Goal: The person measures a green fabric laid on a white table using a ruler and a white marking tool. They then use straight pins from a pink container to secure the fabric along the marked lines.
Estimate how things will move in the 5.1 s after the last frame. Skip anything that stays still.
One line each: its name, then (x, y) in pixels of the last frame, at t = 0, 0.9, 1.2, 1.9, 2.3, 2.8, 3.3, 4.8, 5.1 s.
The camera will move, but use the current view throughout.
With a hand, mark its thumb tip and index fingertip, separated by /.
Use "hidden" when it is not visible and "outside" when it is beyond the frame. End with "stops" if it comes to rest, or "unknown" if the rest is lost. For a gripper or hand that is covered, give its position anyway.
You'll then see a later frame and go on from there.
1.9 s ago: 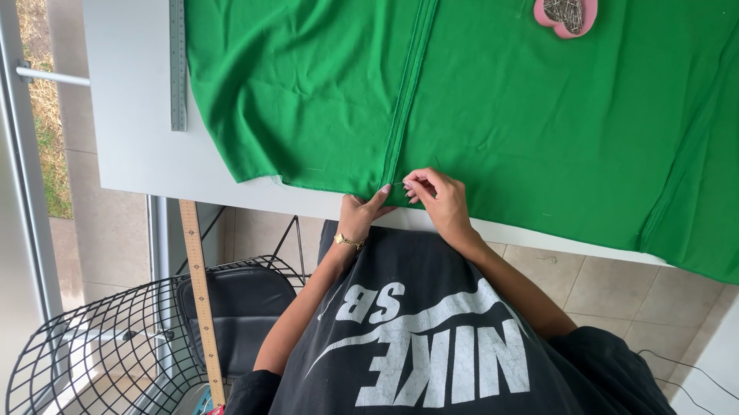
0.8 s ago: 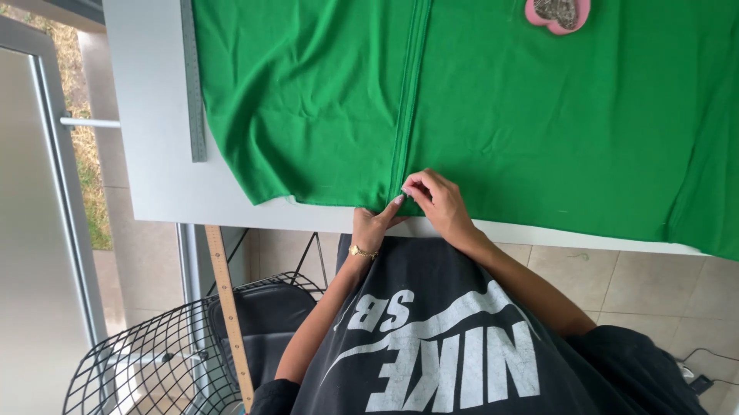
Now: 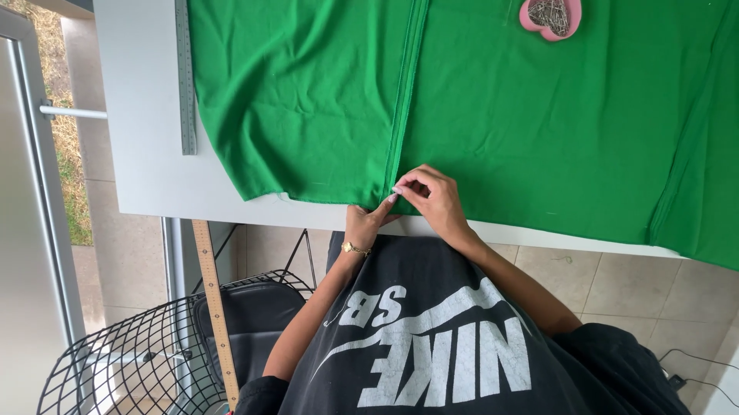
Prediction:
green fabric: (522, 92) (520, 93) (519, 93) (521, 95) (520, 94) (522, 91) (520, 92) (503, 98) (486, 94)
straight metal pin: hidden hidden hidden hidden hidden hidden hidden (496, 177) (586, 198)
left hand: (387, 204)/(384, 199) (384, 206)/(380, 205) (385, 206)/(381, 208) (382, 207)/(378, 204) (386, 201)/(380, 197) (379, 205)/(375, 202) (381, 205)/(377, 203) (370, 209)/(363, 202) (421, 212)/(415, 203)
right hand: (398, 186)/(400, 184) (407, 195)/(405, 192) (407, 196)/(406, 195) (405, 197)/(404, 195) (404, 200)/(404, 187) (405, 198)/(415, 192) (405, 195)/(416, 192) (503, 177)/(510, 169) (592, 204)/(595, 202)

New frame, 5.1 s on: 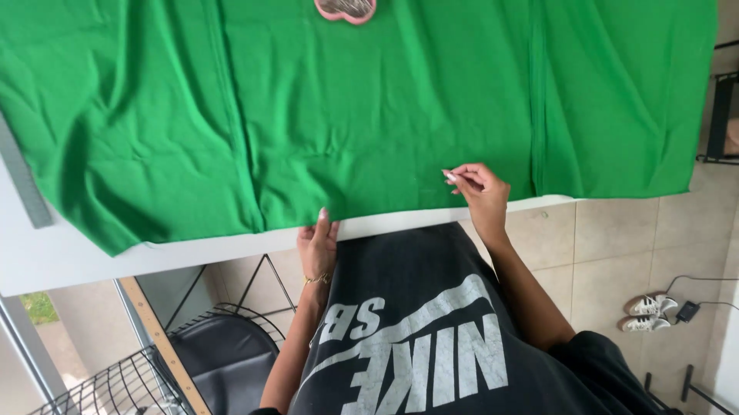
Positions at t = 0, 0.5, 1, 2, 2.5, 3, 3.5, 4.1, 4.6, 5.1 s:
green fabric: (352, 86) (354, 85) (354, 83) (351, 81) (350, 81) (351, 86) (352, 81) (364, 71) (353, 73) (332, 91)
straight metal pin: (443, 172) (441, 190) (435, 189) (439, 193) (436, 192) (437, 193) hidden hidden hidden hidden
straight metal pin: hidden hidden hidden hidden hidden hidden hidden hidden (452, 9) (624, 112)
left hand: (323, 219)/(318, 211) (421, 192)/(409, 179) (422, 190)/(413, 181) (423, 192)/(406, 183) (424, 192)/(410, 183) (426, 199)/(412, 189) (427, 199)/(409, 187) (420, 217)/(417, 204) (418, 217)/(417, 200) (464, 200)/(454, 189)
right hand: (450, 177)/(453, 174) (446, 187)/(450, 184) (442, 187)/(446, 185) (445, 190)/(447, 188) (442, 190)/(446, 189) (441, 190)/(444, 189) (451, 139)/(452, 131) outside (459, 14)/(461, 6) (629, 112)/(635, 104)

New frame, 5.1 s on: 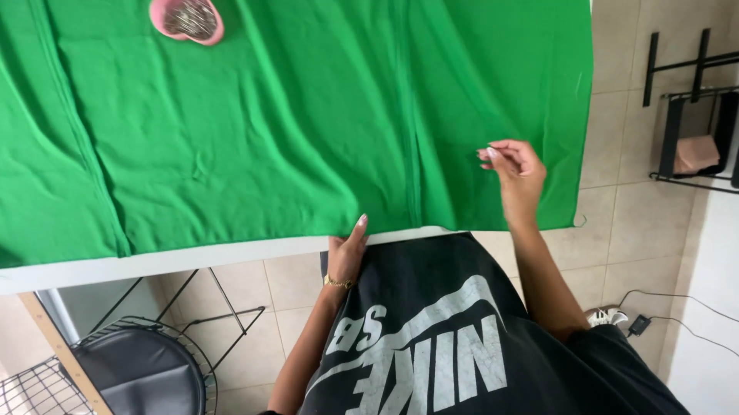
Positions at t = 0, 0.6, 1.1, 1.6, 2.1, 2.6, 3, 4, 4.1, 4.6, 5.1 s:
green fabric: (214, 110) (206, 107) (208, 109) (210, 110) (208, 107) (212, 108) (209, 105) (196, 101) (203, 93) (204, 98) (194, 95)
pink heart-shaped pin container: (187, 20) (187, 20) (187, 20) (187, 20) (187, 20) (187, 20) (187, 20) (187, 20) (187, 20) (189, 11) (372, 54)
straight metal pin: (486, 149) (523, 150) (439, 211) (422, 215) (416, 217) (422, 219) (426, 217) hidden hidden hidden hidden
left hand: (361, 223)/(354, 210) (383, 222)/(374, 214) (403, 223)/(390, 210) (408, 220)/(396, 207) (405, 221)/(393, 209) (409, 219)/(395, 205) (405, 221)/(392, 207) (285, 201)/(273, 192) (299, 207)/(291, 200) (307, 203)/(301, 190) (323, 214)/(323, 212)
right hand: (491, 149)/(496, 142) (530, 149)/(534, 147) (449, 208)/(452, 205) (428, 216)/(429, 213) (423, 217)/(424, 214) (427, 219)/(428, 215) (436, 212)/(436, 203) (404, 168)/(411, 130) (372, 131)/(374, 97) (207, 49)/outside (367, 66)/(373, 36)

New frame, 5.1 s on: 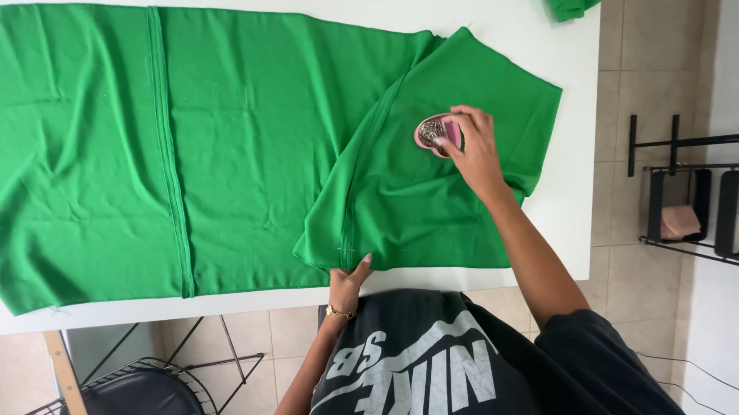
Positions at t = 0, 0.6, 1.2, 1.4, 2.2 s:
left hand: (367, 263)/(367, 261) (361, 262)/(359, 257) (350, 260)/(355, 258) stops
right hand: (433, 144)/(442, 122) (442, 135)/(449, 131) (442, 137)/(444, 129) (450, 138)/(442, 125) (455, 131)/(452, 129)

